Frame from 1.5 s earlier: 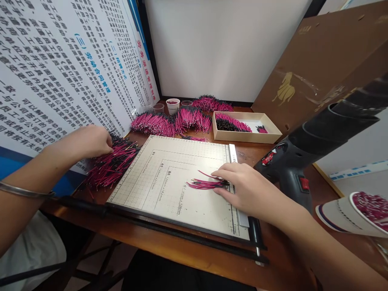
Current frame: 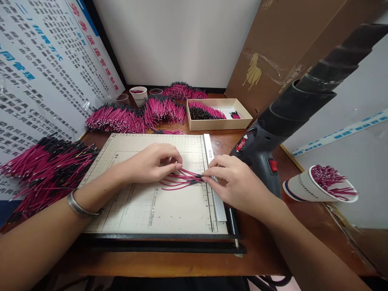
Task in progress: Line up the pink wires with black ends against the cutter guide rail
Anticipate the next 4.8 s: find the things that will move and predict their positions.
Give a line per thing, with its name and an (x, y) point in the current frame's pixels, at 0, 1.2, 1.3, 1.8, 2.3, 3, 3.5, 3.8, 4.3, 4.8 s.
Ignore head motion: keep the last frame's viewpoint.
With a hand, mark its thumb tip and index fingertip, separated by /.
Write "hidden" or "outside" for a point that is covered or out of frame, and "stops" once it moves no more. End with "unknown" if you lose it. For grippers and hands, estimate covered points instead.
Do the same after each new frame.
bundle of pink wires with black ends: (182, 179) (185, 178) (186, 177) (181, 176) (187, 173) stops
pink wire with black end: hidden (186, 170) (188, 170) (189, 163) (186, 166) (192, 167) (186, 167) (184, 165) (188, 167) (188, 161)
left hand: (182, 163)/(179, 169) (188, 169)/(189, 170) (187, 169)/(188, 170) (185, 162)/(186, 165) (179, 152)/(185, 153) (185, 166)/(192, 170) (187, 169)/(192, 171) (185, 166)/(191, 165) (185, 163)/(189, 171) (182, 154)/(185, 159)
right hand: (205, 174)/(203, 180) (200, 172)/(197, 173) (202, 169)/(198, 171) (197, 178)/(195, 181) (200, 176)/(198, 181) (202, 170)/(198, 170) (200, 169)/(197, 173) (199, 169)/(197, 172) (198, 168)/(197, 172) (199, 162)/(198, 166)

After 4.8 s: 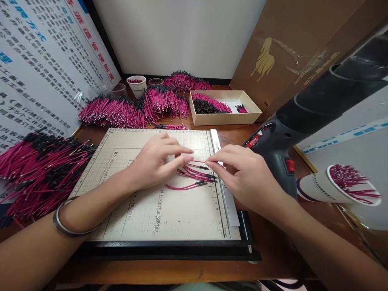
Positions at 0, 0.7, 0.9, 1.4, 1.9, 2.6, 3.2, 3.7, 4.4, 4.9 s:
pink wire with black end: (186, 188) (184, 187) (183, 189) (185, 184) (194, 179) (198, 177) (201, 177) (200, 179) (207, 167) (232, 154)
pink wire with black end: hidden hidden hidden hidden hidden hidden hidden (202, 178) (207, 163) (235, 139)
left hand: (190, 153)/(191, 158) (182, 158)/(182, 158) (182, 161)/(183, 164) (192, 192)/(187, 184) (190, 175)/(186, 179) (193, 174)/(195, 178) (200, 178)/(196, 184) (197, 182)/(192, 186) (186, 160)/(196, 172) (199, 253)/(208, 203)
right hand: (208, 161)/(206, 166) (204, 184)/(202, 184) (203, 183)/(202, 187) (204, 182)/(204, 187) (203, 182)/(202, 184) (206, 175)/(199, 180) (210, 178)/(198, 185) (208, 180)/(199, 186) (219, 172)/(213, 180) (254, 154)/(252, 154)

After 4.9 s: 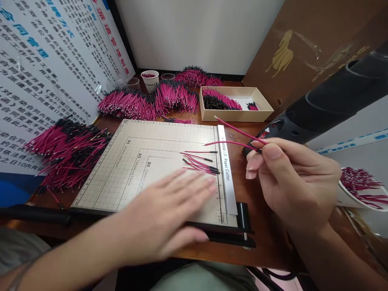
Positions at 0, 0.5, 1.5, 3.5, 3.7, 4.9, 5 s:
pink wire with black end: (233, 141) (230, 140) (218, 148) (198, 168) (197, 169) (201, 176) (200, 177)
pink wire with black end: (239, 131) (237, 130) (221, 140) (200, 162) (199, 162) (203, 173) (203, 173)
pink wire with black end: hidden hidden hidden (175, 181) (180, 183) (193, 176) (193, 176)
right hand: (257, 146)/(253, 144) (256, 144)/(251, 141) (240, 150)/(233, 149) (214, 164)/(207, 170) (214, 164)/(206, 168) (212, 170)/(207, 178) (212, 171)/(208, 183)

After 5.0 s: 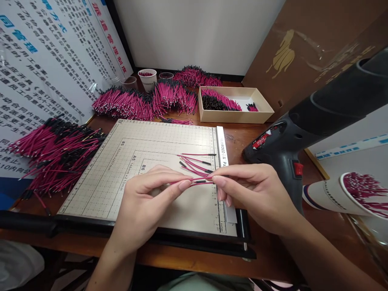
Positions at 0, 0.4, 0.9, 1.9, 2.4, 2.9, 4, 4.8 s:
pink wire with black end: (200, 179) (192, 182) (196, 175) (193, 184) (194, 173) (190, 177) stops
pink wire with black end: (189, 182) (186, 184) (195, 186) (187, 190) (196, 186) (209, 212) (201, 195) (190, 204)
left hand: (189, 181)/(196, 183) (176, 180)/(179, 195) (178, 168)/(180, 190) (177, 176)/(175, 199) (198, 186)/(195, 182) (200, 203)/(199, 217) (194, 195)/(198, 200) (205, 203)/(209, 209)
right hand: (210, 177)/(205, 189) (207, 182)/(201, 191) (210, 176)/(204, 182) (208, 184)/(202, 192) (212, 174)/(210, 182) (205, 180)/(200, 182) (204, 191)/(205, 200) (198, 198)/(203, 202)

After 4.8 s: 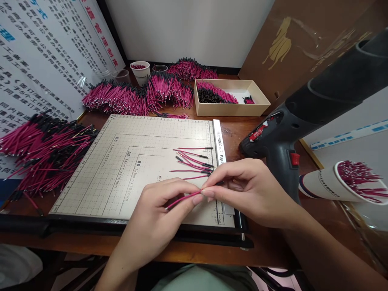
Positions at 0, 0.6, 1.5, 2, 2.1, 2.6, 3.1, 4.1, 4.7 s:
pink wire with black end: (187, 197) (197, 193) (197, 182) (195, 183) (188, 183) (192, 185) (196, 186) stops
left hand: (202, 196)/(206, 201) (196, 191)/(201, 202) (182, 184)/(183, 201) (173, 181)/(178, 190) (158, 175)/(162, 178) (174, 185)/(176, 183) (181, 183)/(185, 187) (175, 184)/(181, 186) (178, 179)/(179, 180)
right hand: (195, 191)/(200, 194) (204, 189)/(207, 196) (205, 183)/(212, 184) (203, 178)/(205, 185) (202, 177)/(201, 183) (210, 182)/(207, 187) (213, 184)/(210, 189) (212, 174)/(209, 178) (216, 181)/(211, 187)

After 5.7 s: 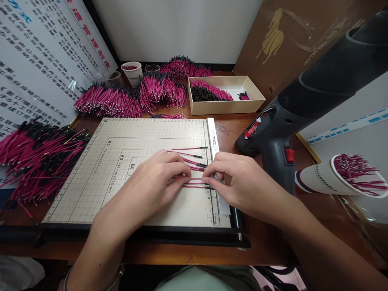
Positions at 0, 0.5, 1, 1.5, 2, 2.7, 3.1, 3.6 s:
pink wire with black end: (190, 168) (192, 169) (191, 170) (182, 174) (183, 163) (193, 166) (182, 177) (199, 174)
left hand: (187, 174)/(189, 179) (181, 166)/(184, 168) (180, 166)/(180, 172) (168, 161)/(170, 164) (142, 152)/(148, 152) (185, 163)/(197, 159) (194, 171)/(199, 170) (193, 173)/(201, 174)
right hand: (207, 175)/(203, 180) (206, 168)/(202, 171) (205, 169)/(202, 172) (206, 169)/(202, 170) (207, 163)/(205, 169) (205, 171)/(195, 152) (207, 167)/(200, 171) (205, 172)/(200, 174)

